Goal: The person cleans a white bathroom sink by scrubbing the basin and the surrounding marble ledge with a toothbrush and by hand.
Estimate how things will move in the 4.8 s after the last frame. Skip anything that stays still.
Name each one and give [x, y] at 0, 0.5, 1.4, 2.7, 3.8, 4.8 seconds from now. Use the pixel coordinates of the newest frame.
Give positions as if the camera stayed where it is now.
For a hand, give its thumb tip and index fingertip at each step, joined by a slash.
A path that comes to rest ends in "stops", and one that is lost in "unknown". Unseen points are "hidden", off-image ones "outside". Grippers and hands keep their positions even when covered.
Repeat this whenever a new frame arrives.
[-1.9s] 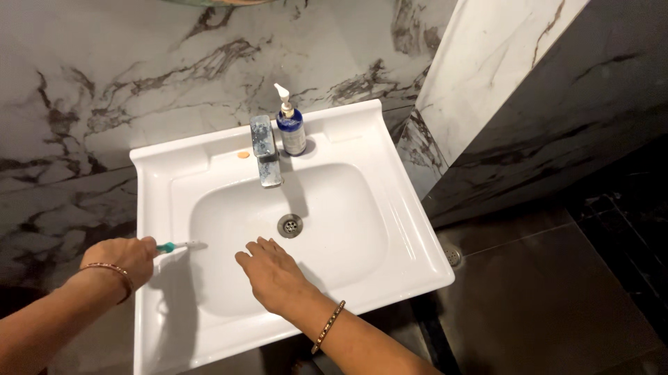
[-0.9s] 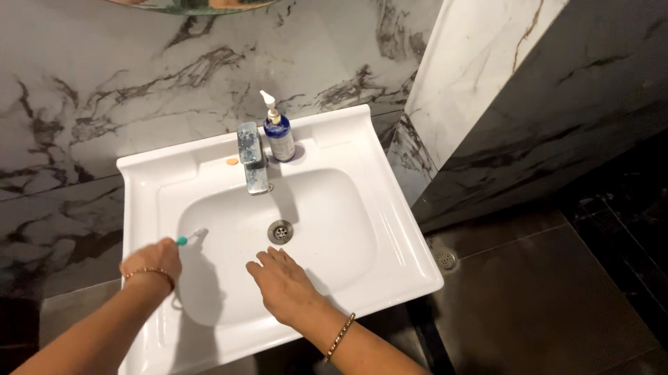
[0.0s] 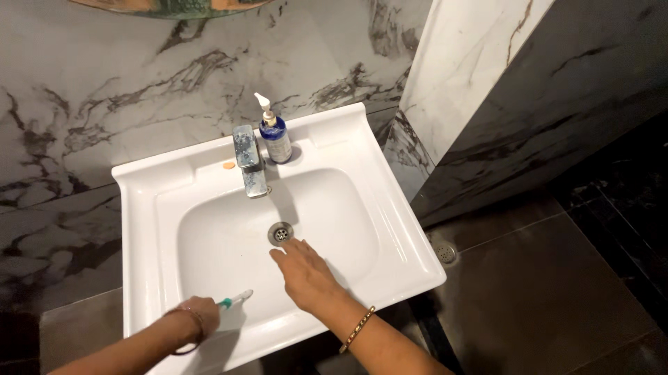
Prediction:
teal and white toothbrush: [224, 303] [238, 291] [238, 289] [192, 255] [217, 253] [222, 263]
left hand: [207, 316]/[201, 318] [220, 296]/[215, 303] [222, 294]/[218, 298] [181, 281]/[174, 280] [207, 267]/[203, 266] [212, 276]/[209, 276]
right hand: [294, 268]/[276, 253] [301, 266]/[282, 249] [295, 268]/[278, 251] [295, 260]/[279, 245] [310, 256]/[293, 239] [315, 258]/[296, 242]

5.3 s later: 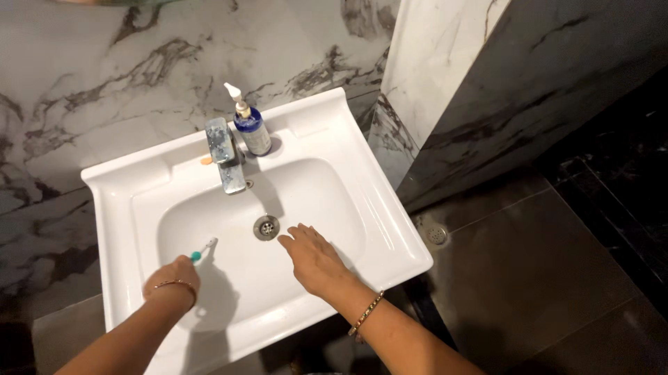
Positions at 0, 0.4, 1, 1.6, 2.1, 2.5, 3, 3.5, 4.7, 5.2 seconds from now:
teal and white toothbrush: [195, 256] [192, 255] [234, 294] [197, 303] [284, 243] [304, 232] [309, 254] [337, 222] [308, 213] [312, 224]
left hand: [189, 282]/[185, 279] [184, 275]/[180, 274] [203, 327]/[208, 321] [242, 302]/[238, 304] [278, 266]/[276, 274] [307, 257]/[290, 246] [284, 253]/[276, 249] [279, 271]/[278, 276] [285, 268]/[283, 275] [286, 268]/[284, 274]
right hand: [307, 258]/[285, 240] [297, 258]/[279, 242] [265, 265]/[257, 261] [303, 249]/[288, 232] [317, 237]/[325, 238] [291, 242]/[298, 247] [320, 253]/[318, 250] [344, 225]/[346, 218] [316, 213]/[316, 211] [317, 223]/[320, 223]

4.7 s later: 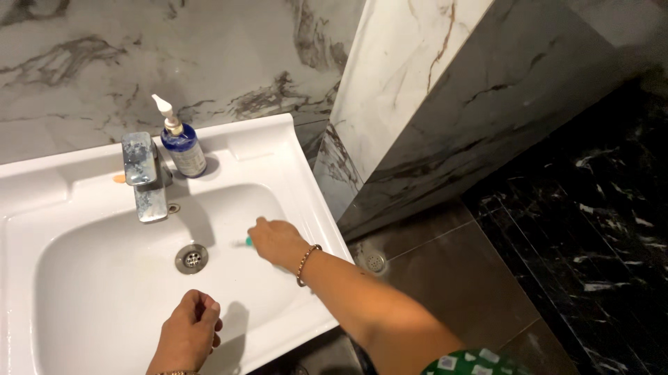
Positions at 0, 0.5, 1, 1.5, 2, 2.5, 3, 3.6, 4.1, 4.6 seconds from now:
teal and white toothbrush: [249, 242] [253, 254] [250, 277] [217, 292] [234, 286] [250, 265] hidden hidden hidden hidden
left hand: [216, 306]/[213, 314] [218, 304]/[215, 312] [211, 306]/[210, 316] [193, 328]/[192, 335] [190, 332]/[188, 339] [193, 324]/[192, 332] [229, 261]/[226, 263] [226, 286]/[221, 286] [224, 289]/[218, 288] [219, 289]/[215, 290]
right hand: [258, 242]/[259, 240] [258, 253]/[262, 252] [260, 273]/[262, 272] [228, 286]/[230, 284] [245, 281]/[249, 280] [257, 268]/[260, 266] [273, 268]/[273, 266] [278, 263]/[273, 250] [274, 262]/[271, 253] [281, 260]/[276, 249]

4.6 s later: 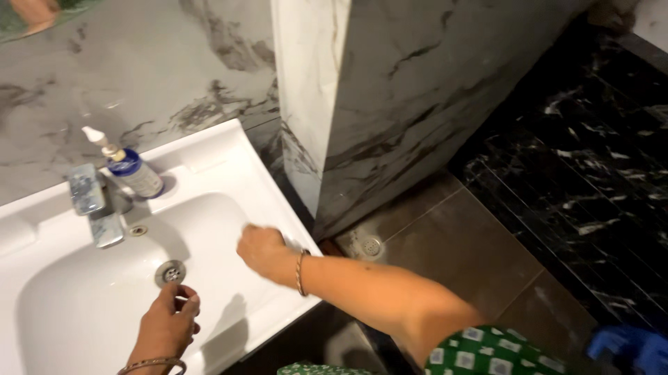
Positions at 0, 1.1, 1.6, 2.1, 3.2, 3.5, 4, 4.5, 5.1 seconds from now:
teal and white toothbrush: hidden hidden hidden [233, 257] [235, 269] [224, 280] [231, 283] [217, 278] [209, 259]
left hand: [196, 298]/[194, 299] [194, 300]/[192, 303] [194, 302]/[192, 307] [208, 292]/[208, 297] [220, 275]/[217, 296] [211, 287]/[203, 297] [218, 291]/[212, 304] [206, 285]/[200, 296] [205, 277]/[206, 279]
right hand: [259, 258]/[253, 248] [253, 267]/[250, 257] [259, 271]/[257, 262] [239, 264]/[248, 262] [236, 246]/[244, 239] [227, 263]/[227, 253] [244, 238]/[242, 234] [252, 257]/[246, 257] [240, 278]/[227, 273]

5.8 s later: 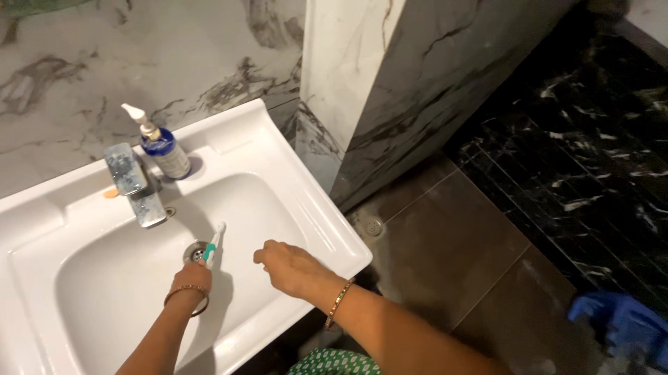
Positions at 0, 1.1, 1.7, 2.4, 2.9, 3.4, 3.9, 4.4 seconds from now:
teal and white toothbrush: [209, 251] [202, 259] [227, 247] [221, 261] [180, 263] [194, 269] [199, 254] [191, 261]
left hand: [201, 261]/[200, 276] [200, 276]/[195, 283] [222, 262]/[220, 272] [210, 268]/[207, 278] [174, 277]/[173, 291] [193, 288]/[192, 291] [193, 271]/[189, 279] [189, 277]/[187, 283]
right hand: [273, 266]/[260, 262] [272, 265]/[257, 258] [268, 263]/[255, 256] [252, 253]/[240, 242] [256, 252]/[248, 244] [248, 257]/[238, 247] stops

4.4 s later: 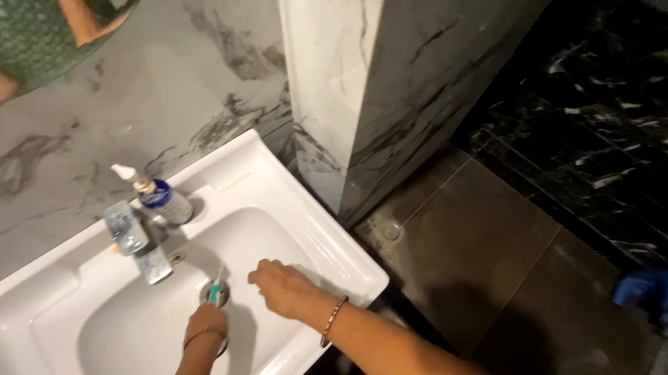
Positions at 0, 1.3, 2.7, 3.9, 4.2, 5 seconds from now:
teal and white toothbrush: [214, 293] [216, 317] [223, 303] [197, 344] [223, 300] [220, 315]
left hand: [214, 309]/[214, 315] [210, 339]/[206, 342] [223, 319]/[222, 326] [198, 357]/[194, 350] [220, 318]/[217, 326] [220, 333]/[218, 338]
right hand: [265, 290]/[253, 284] [262, 292]/[249, 284] [268, 296]/[255, 288] [280, 292]/[266, 285] [275, 294]/[261, 288] [259, 300]/[244, 294]

